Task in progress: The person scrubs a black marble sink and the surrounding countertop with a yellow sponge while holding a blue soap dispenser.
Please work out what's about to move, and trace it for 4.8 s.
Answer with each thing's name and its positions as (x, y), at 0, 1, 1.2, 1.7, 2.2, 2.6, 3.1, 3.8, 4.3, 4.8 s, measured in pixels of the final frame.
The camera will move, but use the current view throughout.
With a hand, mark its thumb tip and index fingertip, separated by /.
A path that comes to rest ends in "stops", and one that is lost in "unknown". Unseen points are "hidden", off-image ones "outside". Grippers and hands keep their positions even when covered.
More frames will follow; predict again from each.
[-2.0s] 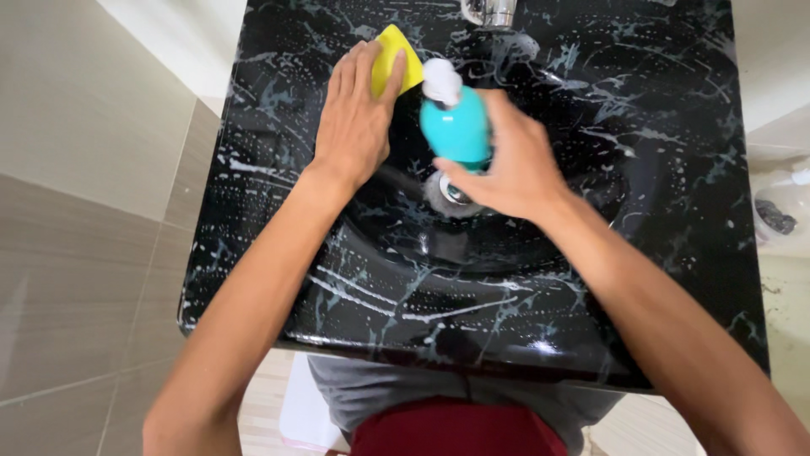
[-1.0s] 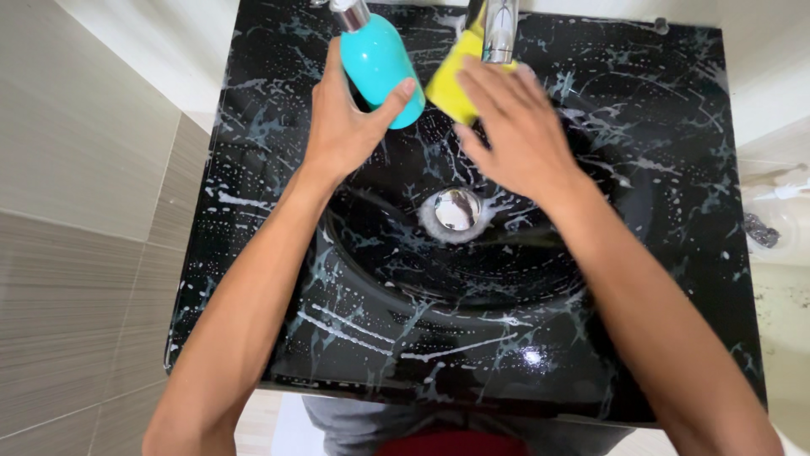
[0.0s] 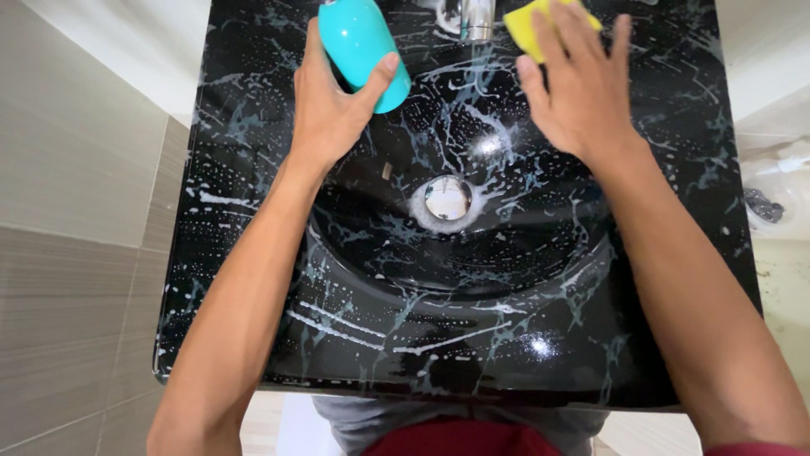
yellow sponge: (549, 27) (683, 12) (705, 20) (611, 22) (594, 73) (703, 64) (688, 138) (498, 43) (450, 53) (396, 122)
turquoise pump soap dispenser: (361, 48) (370, 39) (372, 40) (374, 44) (374, 47) (377, 47) (375, 47) (374, 49) (340, 34) (280, 9)
left hand: (394, 61)/(352, 25) (404, 57)/(365, 22) (406, 59)/(365, 20) (407, 61)/(366, 24) (408, 64)/(369, 25) (410, 64)/(371, 30) (410, 63)/(367, 26) (410, 66)/(369, 33) (378, 42)/(332, 8) (325, 6)/outside
right hand: (526, 61)/(542, 14) (645, 24)/outside (652, 29)/outside (587, 49)/(597, 7) (561, 137)/(568, 72) (645, 98)/(674, 48) (643, 180)/(655, 124) (469, 125)/(466, 44) (437, 126)/(423, 55) (367, 195)/(364, 135)

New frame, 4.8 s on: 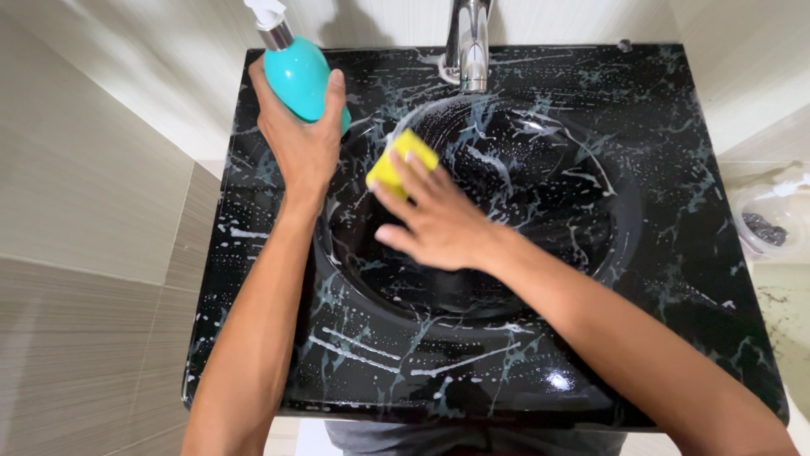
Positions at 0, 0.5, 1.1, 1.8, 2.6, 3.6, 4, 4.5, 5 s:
yellow sponge: (402, 168) (419, 201) (344, 221) (351, 170) (535, 198) (412, 173) (517, 148) (604, 217) (535, 120)
turquoise pump soap dispenser: (301, 80) (304, 84) (299, 84) (302, 84) (314, 84) (314, 84) (323, 87) (364, 96) (374, 95)
left hand: (340, 76)/(287, 56) (342, 80)/(287, 54) (336, 76)/(283, 56) (337, 76)/(284, 54) (352, 83)/(301, 54) (352, 84)/(301, 55) (360, 90)/(312, 57) (402, 108)/(356, 67) (411, 108)/(366, 64)
right hand: (377, 235)/(373, 180) (386, 252)/(404, 194) (350, 268)/(327, 217) (340, 232)/(334, 174) (496, 248)/(513, 204) (392, 229)/(397, 171) (495, 213)/(505, 153) (535, 246)/(595, 214) (501, 183)/(522, 117)

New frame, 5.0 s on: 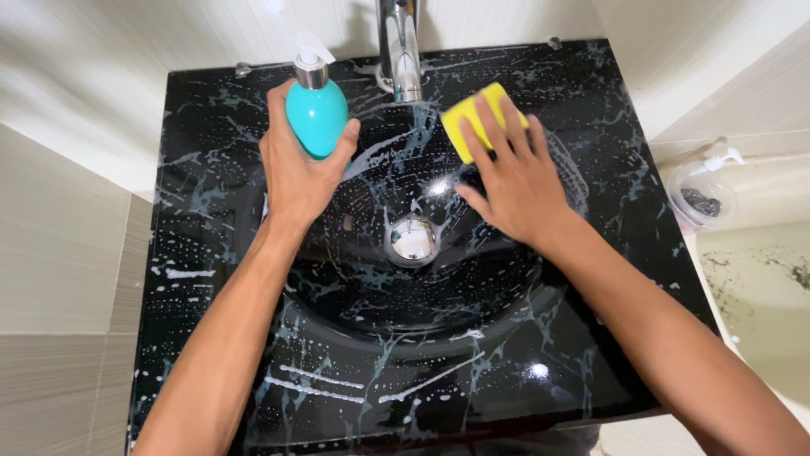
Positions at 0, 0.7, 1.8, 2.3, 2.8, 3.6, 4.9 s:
yellow sponge: (482, 123) (485, 80) (586, 100) (584, 123) (555, 86) (540, 84) (581, 46)
turquoise pump soap dispenser: (318, 114) (340, 132) (533, 199) (522, 185) (514, 176) (499, 166) (432, 143)
left hand: (357, 123)/(305, 83) (381, 143)/(328, 92) (559, 227)/(545, 160) (551, 211)/(534, 149) (541, 204)/(521, 142) (529, 190)/(506, 133) (470, 162)/(433, 107)
right hand: (458, 187)/(469, 121) (459, 121)/(469, 74) (537, 139)/(569, 91) (534, 163)/(568, 111) (510, 128)/(540, 73) (498, 114)/(525, 73) (543, 62)/(564, 33)

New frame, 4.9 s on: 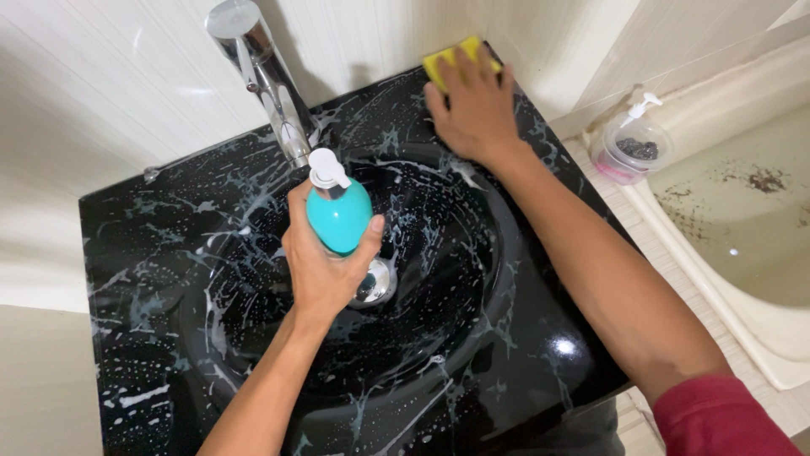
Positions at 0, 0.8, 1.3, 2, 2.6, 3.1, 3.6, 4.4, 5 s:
yellow sponge: (458, 65) (445, 64) (322, 113) (323, 138) (248, 184) (218, 190) (213, 181) (65, 227) (240, 191)
turquoise pump soap dispenser: (338, 212) (153, 207) (145, 211) (157, 215) (211, 227) (236, 228) (290, 266) (300, 254) (304, 260)
left hand: (382, 217)/(327, 178) (200, 200)/(128, 193) (188, 197)/(115, 189) (199, 202)/(130, 188) (250, 224)/(194, 194) (264, 227)/(224, 203) (243, 208)/(229, 168) (100, 225)/(91, 206) (267, 230)/(267, 182)
right hand: (429, 90)/(440, 56) (417, 95)/(429, 53) (306, 151)/(307, 105) (297, 193)/(306, 133) (276, 249)/(247, 186) (266, 280)/(242, 194) (298, 297)/(283, 239) (308, 288)/(292, 228) (312, 291)/(299, 233)

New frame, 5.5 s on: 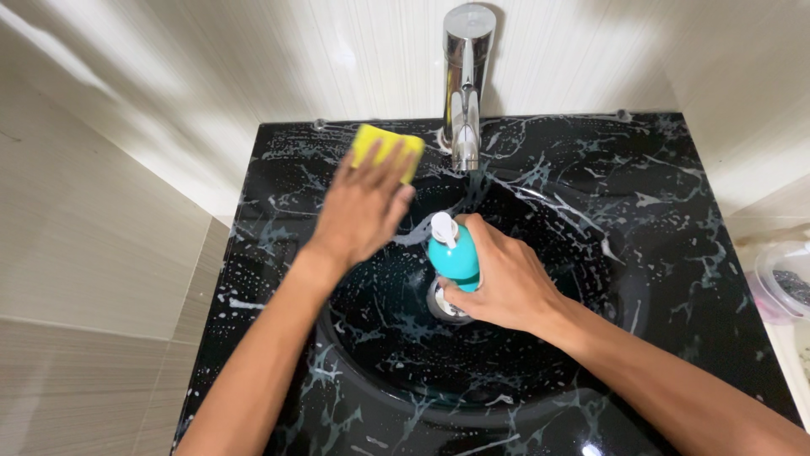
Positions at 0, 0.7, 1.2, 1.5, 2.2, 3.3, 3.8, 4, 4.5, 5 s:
yellow sponge: (386, 153) (268, 149) (313, 160) (260, 143) (279, 213) (602, 200) (389, 181) (306, 217) (261, 200) (276, 255)
turquoise pump soap dispenser: (453, 255) (439, 282) (439, 283) (438, 284) (438, 286) (498, 359) (489, 333) (488, 332) (481, 310) (477, 306)
left hand: (413, 186)/(416, 145) (305, 158)/(290, 130) (350, 183)/(337, 146) (282, 152)/(275, 130) (332, 237)/(299, 191) (604, 266)/(627, 207) (419, 239)/(411, 180) (356, 256)/(324, 201) (327, 225)/(277, 178) (320, 290)/(292, 239)
right hand: (444, 284)/(458, 228) (431, 310)/(429, 251) (430, 312)/(431, 250) (429, 312)/(430, 251) (431, 315)/(431, 253) (481, 383)/(486, 313) (471, 360)/(478, 292) (470, 358)/(474, 292) (463, 332)/(470, 271) (460, 329)/(468, 266)

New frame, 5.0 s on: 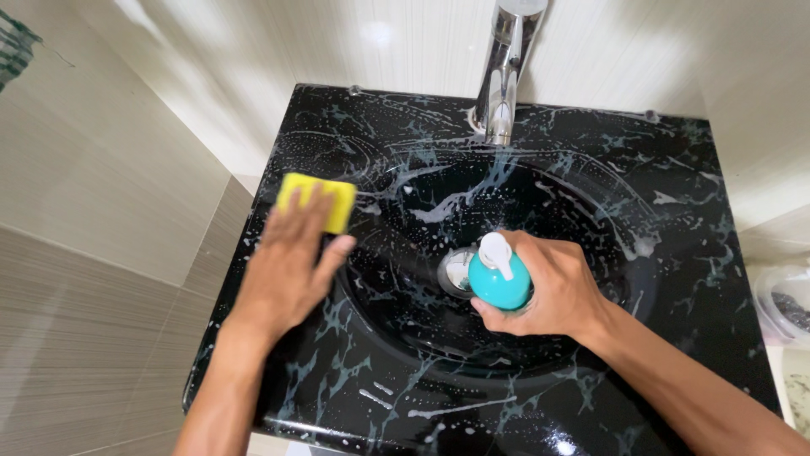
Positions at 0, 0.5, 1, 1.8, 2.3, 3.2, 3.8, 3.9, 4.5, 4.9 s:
yellow sponge: (315, 204) (342, 173) (499, 173) (428, 196) (511, 170) (482, 169) (406, 187) (449, 171) (606, 218) (485, 165)
turquoise pump soap dispenser: (499, 276) (526, 241) (540, 237) (540, 239) (533, 233) (328, 127) (331, 124) (339, 128) (382, 144) (390, 146)
left hand: (352, 242)/(329, 193) (387, 218)/(362, 159) (491, 248)/(513, 181) (426, 245)/(438, 205) (484, 236)/(531, 188) (371, 141)/(332, 118) (371, 141)/(335, 115) (377, 145)/(338, 116) (416, 165)/(381, 122) (422, 171)/(388, 130)
right hand: (479, 296)/(496, 237) (502, 248)/(532, 197) (515, 241)/(547, 193) (513, 243)/(545, 197) (507, 240)/(538, 195) (447, 227)/(460, 167) (396, 245)/(382, 194) (435, 227)/(427, 174) (550, 273)/(575, 213) (460, 227)/(462, 168)

